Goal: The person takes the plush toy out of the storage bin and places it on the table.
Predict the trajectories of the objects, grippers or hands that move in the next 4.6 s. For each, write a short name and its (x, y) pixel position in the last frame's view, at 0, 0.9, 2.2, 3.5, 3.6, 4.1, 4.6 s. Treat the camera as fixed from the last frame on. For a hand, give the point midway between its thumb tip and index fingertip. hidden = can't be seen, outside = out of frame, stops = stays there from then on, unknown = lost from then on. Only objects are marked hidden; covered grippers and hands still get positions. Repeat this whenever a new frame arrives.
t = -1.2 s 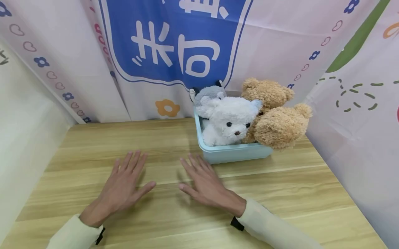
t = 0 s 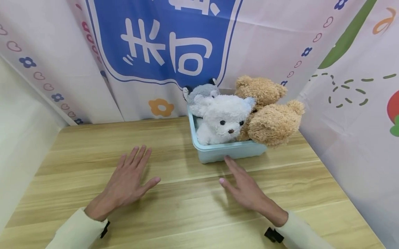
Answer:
left hand: (149, 163) (163, 153) (190, 132) (209, 119) stops
right hand: (218, 167) (257, 154) (272, 141) (271, 135) (271, 134) (272, 134) (273, 139)

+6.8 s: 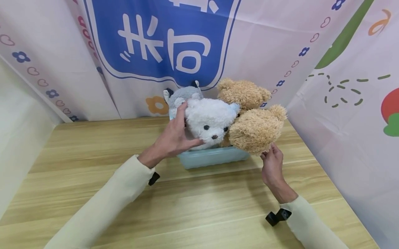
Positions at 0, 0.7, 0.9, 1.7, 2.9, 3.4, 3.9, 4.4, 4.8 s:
white teddy bear: (208, 125) (206, 124) (201, 121) hidden hidden (137, 102) (143, 107) stops
left hand: (193, 122) (194, 117) (192, 110) (152, 56) unknown
right hand: (259, 137) (257, 139) (256, 140) (257, 145) stops

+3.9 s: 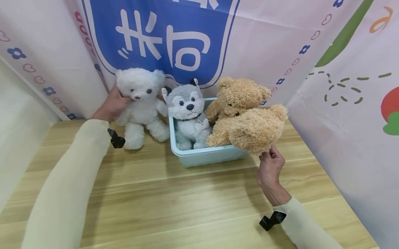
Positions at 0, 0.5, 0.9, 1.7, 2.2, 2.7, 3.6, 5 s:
white teddy bear: (142, 106) (139, 105) (139, 106) (138, 105) (142, 93) stops
gray husky plush: (188, 117) (188, 117) (188, 117) (188, 117) (188, 117) (190, 119) (193, 121) (169, 78)
left hand: (131, 86) (128, 88) (123, 90) (121, 91) (128, 78) (175, 90) (185, 102) (149, 44)

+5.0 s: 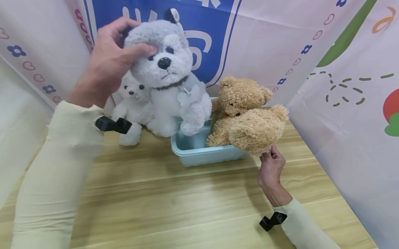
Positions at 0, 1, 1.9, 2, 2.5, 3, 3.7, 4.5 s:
light blue storage bin: (213, 147) (212, 145) (212, 145) (212, 145) (212, 145) (213, 145) (213, 145) (190, 128)
gray husky plush: (170, 77) (135, 107) (145, 140) (145, 141) (147, 143) stops
left hand: (149, 43) (115, 80) (128, 120) (128, 122) (133, 121) (134, 126) (182, 104) (248, 130)

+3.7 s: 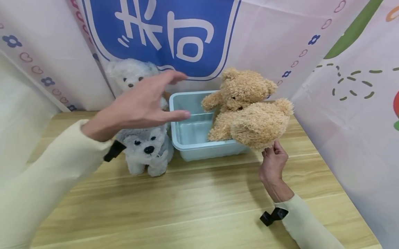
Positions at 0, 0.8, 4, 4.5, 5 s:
light blue storage bin: (214, 140) (191, 123) hidden (220, 131) (220, 131)
tan teddy bear: (257, 125) (262, 125) hidden hidden (70, 100)
left hand: (182, 97) (250, 125) unknown

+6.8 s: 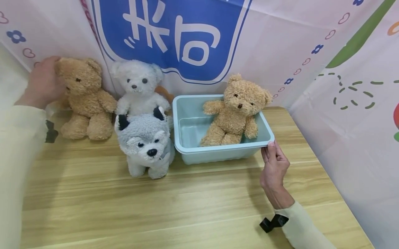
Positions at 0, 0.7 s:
tan teddy bear: (85, 100) (72, 75)
left hand: (54, 69) (149, 47)

